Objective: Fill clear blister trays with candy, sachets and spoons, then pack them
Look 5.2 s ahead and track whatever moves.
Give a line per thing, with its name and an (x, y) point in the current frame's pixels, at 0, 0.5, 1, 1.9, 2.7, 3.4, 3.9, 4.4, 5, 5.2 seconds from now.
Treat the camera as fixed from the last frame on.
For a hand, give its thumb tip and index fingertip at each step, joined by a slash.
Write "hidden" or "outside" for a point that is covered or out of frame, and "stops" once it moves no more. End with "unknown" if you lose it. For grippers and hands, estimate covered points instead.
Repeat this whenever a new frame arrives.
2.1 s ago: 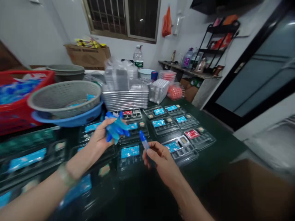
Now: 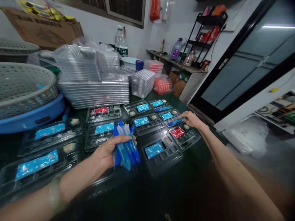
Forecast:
bunch of blue pen-shaped spoons: (126, 146) (133, 146) (128, 148) (122, 154) (120, 156) (113, 155) (101, 145) (101, 148) (100, 151) (90, 152)
blue pen-shaped spoon: hidden hidden (192, 138) (184, 149) (184, 149) (184, 149) (184, 149) (184, 149) (184, 149) hidden
blue pen-shaped spoon: hidden hidden hidden hidden hidden hidden (152, 128) (150, 129) (146, 132) (146, 132)
blue pen-shaped spoon: hidden hidden hidden hidden hidden hidden hidden hidden (141, 111) (147, 102)
left hand: (132, 139)/(133, 134) (141, 140)/(138, 134) (136, 141)/(135, 134) (130, 143)/(128, 140) (129, 147)/(128, 143) (121, 136)/(120, 143) (112, 134)/(111, 134) unknown
right hand: (184, 119)/(181, 117) (143, 150)/(149, 158) (199, 139)/(197, 139) (139, 158)/(141, 164) (167, 156)/(165, 149) (117, 162)/(121, 156) (160, 128)/(156, 125) (131, 141)/(133, 140) (147, 118)/(146, 117) (151, 107)/(150, 105)

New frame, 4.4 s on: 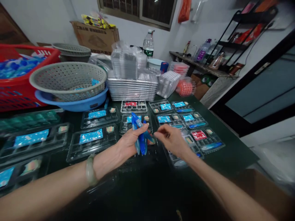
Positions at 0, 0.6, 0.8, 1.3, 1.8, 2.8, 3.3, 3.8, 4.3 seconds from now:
bunch of blue pen-shaped spoons: (135, 133) (134, 135) (127, 134) (117, 134) (116, 133) (102, 142) (91, 143) (89, 143) (88, 145)
blue pen-shaped spoon: hidden (165, 108) (170, 101) (160, 102) (159, 103) hidden hidden hidden hidden
blue pen-shaped spoon: hidden hidden hidden hidden hidden (134, 127) (137, 113) (133, 113) (130, 113)
right hand: (158, 132)/(159, 132) (170, 116)/(169, 114) (173, 106)/(172, 104) (165, 107)/(164, 105) (166, 104)/(164, 102) (140, 118)/(143, 121) (141, 110)/(142, 110) (139, 111)/(138, 113) (134, 110)/(130, 109)

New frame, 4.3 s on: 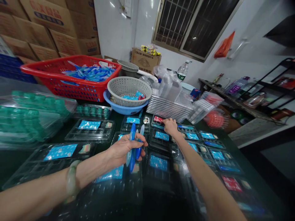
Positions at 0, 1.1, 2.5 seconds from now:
bunch of blue pen-shaped spoons: (135, 146) (134, 152) hidden
left hand: (145, 144)/(144, 141) (144, 148)/(144, 143) (131, 123)/(133, 121)
right hand: (165, 125)/(161, 123) (171, 149)/(171, 147) (177, 183)/(171, 181)

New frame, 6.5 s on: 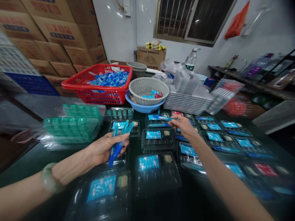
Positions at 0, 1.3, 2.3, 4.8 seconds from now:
small bunch of blue pen-shaped spoons: (119, 141) (135, 166) (100, 217) hidden
blue pen-shaped spoon: (160, 117) (159, 148) stops
blue pen-shaped spoon: hidden (157, 173) (156, 190) (157, 187)
left hand: (129, 134)/(125, 141) (146, 160)/(144, 166) outside/(104, 220) unknown
right hand: (170, 119)/(171, 119) (171, 159)/(170, 163) (157, 200)/(151, 197) (171, 186)/(166, 179)

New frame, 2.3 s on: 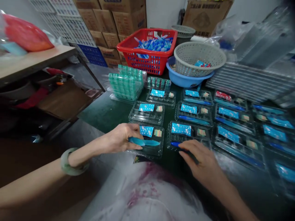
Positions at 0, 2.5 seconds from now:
right hand: (184, 152)/(179, 148) (199, 149)/(195, 143)

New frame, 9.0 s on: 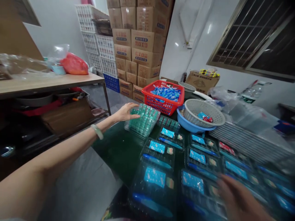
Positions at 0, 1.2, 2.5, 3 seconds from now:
clear blister tray with green candies: (144, 115) (140, 119) (119, 159) (131, 159)
left hand: (140, 116)/(140, 106) (133, 117)/(135, 109) (96, 160)/(129, 134) (116, 149)/(143, 136)
right hand: (218, 182)/(220, 174) (151, 117)/(149, 118) (131, 211)/(125, 205) outside/(180, 214)

